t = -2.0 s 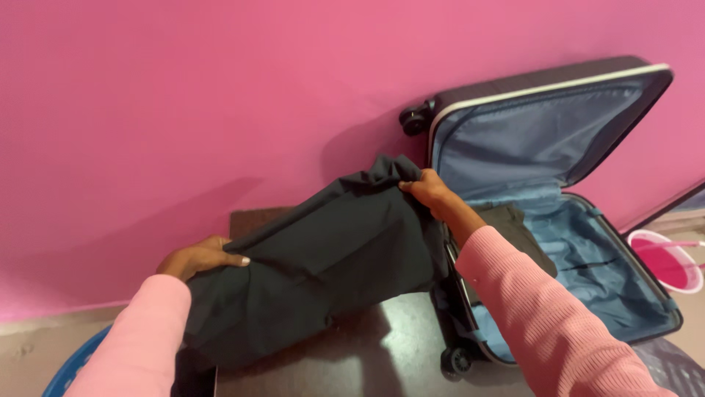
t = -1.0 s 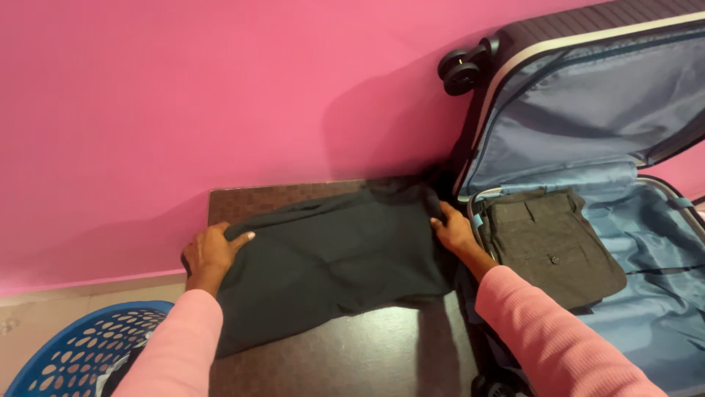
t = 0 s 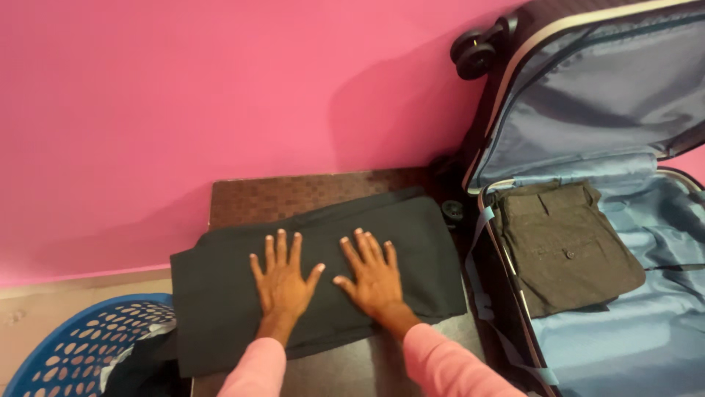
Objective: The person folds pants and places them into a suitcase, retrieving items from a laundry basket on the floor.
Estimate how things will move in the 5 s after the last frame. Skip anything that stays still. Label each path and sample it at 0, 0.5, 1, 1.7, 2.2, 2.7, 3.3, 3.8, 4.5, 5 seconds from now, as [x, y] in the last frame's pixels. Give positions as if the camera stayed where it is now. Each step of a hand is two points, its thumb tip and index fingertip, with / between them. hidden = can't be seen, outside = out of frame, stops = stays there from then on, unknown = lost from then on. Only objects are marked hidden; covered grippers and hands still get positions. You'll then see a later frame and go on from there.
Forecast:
dark green pants: [319, 281] [319, 281] [319, 281] [319, 281] [319, 281] [319, 281] [319, 281] [319, 281] [309, 268] [319, 257]
left hand: [320, 266]/[295, 233] [321, 260]/[296, 228] [315, 261]/[302, 234] [321, 271]/[304, 243] [301, 257]/[272, 233] [316, 247]/[294, 221] [316, 244]/[294, 218] [314, 240]/[292, 215] [318, 242]/[294, 215] [293, 259]/[266, 233]
right hand: [337, 277]/[347, 237] [350, 255]/[363, 221] [321, 272]/[327, 238] [326, 286]/[333, 249] [349, 256]/[364, 222] [364, 217]/[379, 192] [370, 219]/[387, 194] [332, 282]/[346, 243] [347, 267]/[367, 232] [311, 268]/[320, 232]

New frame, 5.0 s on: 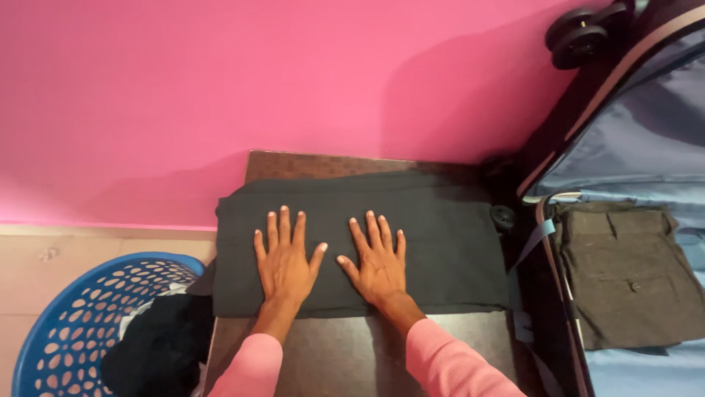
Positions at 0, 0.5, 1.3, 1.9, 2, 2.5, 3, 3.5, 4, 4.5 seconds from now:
dark green pants: [358, 248] [352, 251] [352, 251] [352, 251] [352, 251] [346, 252] [341, 252] [314, 254] [296, 251] [292, 253]
left hand: [322, 244]/[297, 212] [330, 241]/[306, 206] [355, 239]/[339, 208] [356, 237]/[341, 208] [355, 237]/[341, 207] [349, 236]/[336, 206] [348, 235]/[331, 206] [327, 204]/[321, 199] [293, 201]/[291, 215] [277, 230]/[262, 225]
right hand: [340, 257]/[356, 218] [340, 258]/[354, 221] [364, 244]/[377, 212] [384, 246]/[403, 211] [393, 249]/[413, 215] [454, 247]/[486, 232] [453, 226]/[454, 219] [354, 215]/[375, 178] [293, 237]/[298, 214] [360, 235]/[369, 234]

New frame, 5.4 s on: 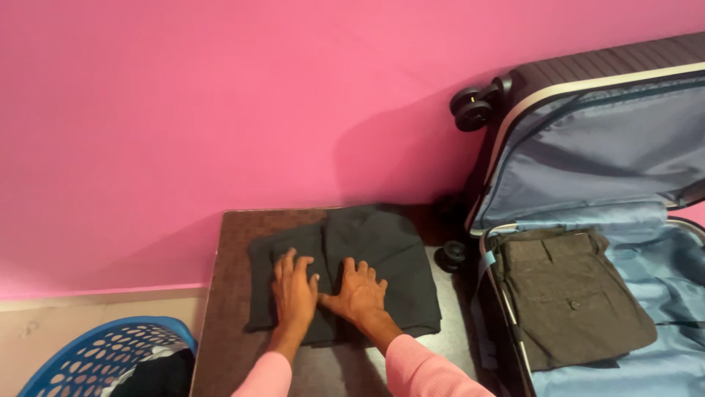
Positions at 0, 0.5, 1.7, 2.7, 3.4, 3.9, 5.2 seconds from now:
dark green pants: [347, 278] [342, 278] [334, 279] [318, 282] stops
left hand: [319, 275]/[308, 257] [316, 285]/[285, 259] [277, 268]/[274, 266] [319, 284]/[298, 252] [320, 253]/[312, 225] [323, 256]/[308, 224] [322, 252]/[303, 222]
right hand: [321, 296]/[346, 265] [333, 277]/[340, 255] [297, 287]/[289, 260] [361, 278]/[386, 245] [318, 249]/[322, 221] [328, 241]/[346, 213] [314, 284]/[325, 250]

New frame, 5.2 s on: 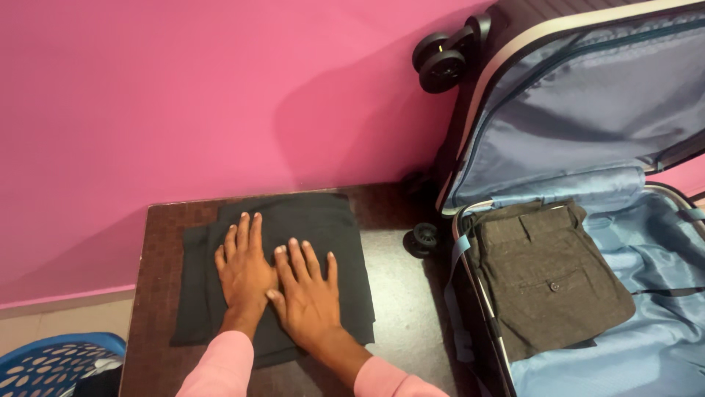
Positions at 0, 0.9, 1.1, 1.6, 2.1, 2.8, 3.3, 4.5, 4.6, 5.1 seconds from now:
dark green pants: [279, 276] [275, 275] [278, 275] [298, 281] [298, 285] [295, 287] [299, 296] [339, 280] [352, 267] [424, 256]
left hand: [281, 248]/[256, 214] [281, 273]/[258, 242] [283, 267]/[265, 230] [301, 262]/[284, 229] [291, 258]/[263, 228] [251, 260]/[215, 247] [248, 272]/[244, 278] [266, 262]/[284, 262] [282, 254]/[295, 252] [347, 233]/[348, 223]
right hand: [270, 288]/[282, 246] [304, 293]/[319, 250] [308, 284]/[324, 260] [305, 295]/[314, 302] [304, 266]/[324, 224] [321, 244]/[362, 216] [327, 263]/[358, 237] [379, 239]/[363, 196] [406, 226]/[386, 183] [524, 206]/[488, 156]

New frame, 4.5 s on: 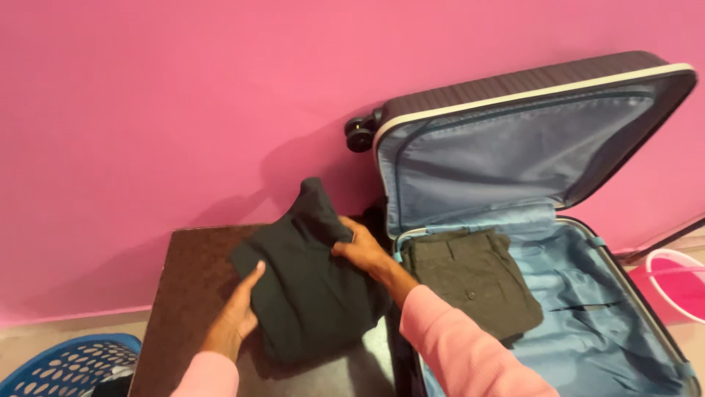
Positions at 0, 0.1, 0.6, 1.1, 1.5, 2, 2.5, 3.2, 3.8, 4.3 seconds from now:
dark green pants: [311, 281] [319, 272] [360, 266] [405, 280] [490, 284] [490, 291] [465, 292] stops
left hand: [261, 266]/[276, 270] [271, 260]/[283, 262] [305, 243]/[311, 239] [353, 248]/[356, 242] [419, 249]/[402, 244] [432, 265]/[408, 264] [417, 274]/[404, 264] [433, 271]/[407, 227] [431, 273]/[408, 244] [426, 255]/[409, 234]
right hand: [333, 250]/[326, 222] [347, 241]/[339, 214] [397, 226]/[388, 197] [455, 250]/[448, 218] [525, 253]/[512, 226] [511, 262]/[495, 247] [483, 271]/[481, 251] [470, 260]/[466, 218] [459, 251]/[465, 245] [460, 246]/[468, 227]

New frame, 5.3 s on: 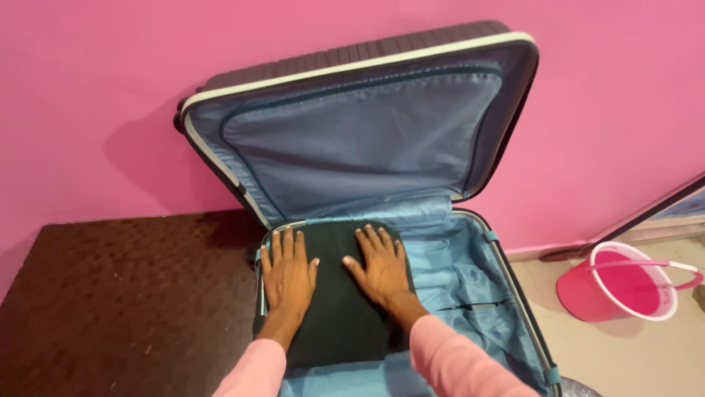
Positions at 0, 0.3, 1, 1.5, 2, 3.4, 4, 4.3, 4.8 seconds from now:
left hand: [318, 260]/[299, 233] [319, 275]/[297, 245] [317, 268]/[297, 238] [337, 295]/[324, 267] [335, 279]/[319, 258] [325, 273]/[299, 242] [284, 291]/[262, 263] [231, 289]/[207, 262] [112, 303]/[90, 275]
right hand: [345, 258]/[360, 228] [344, 273]/[357, 238] [344, 270]/[357, 236] [337, 324]/[338, 277] [343, 291]/[348, 252] [354, 265]/[367, 231] [350, 259]/[361, 242] [309, 252]/[326, 229] [191, 270]/[224, 238]

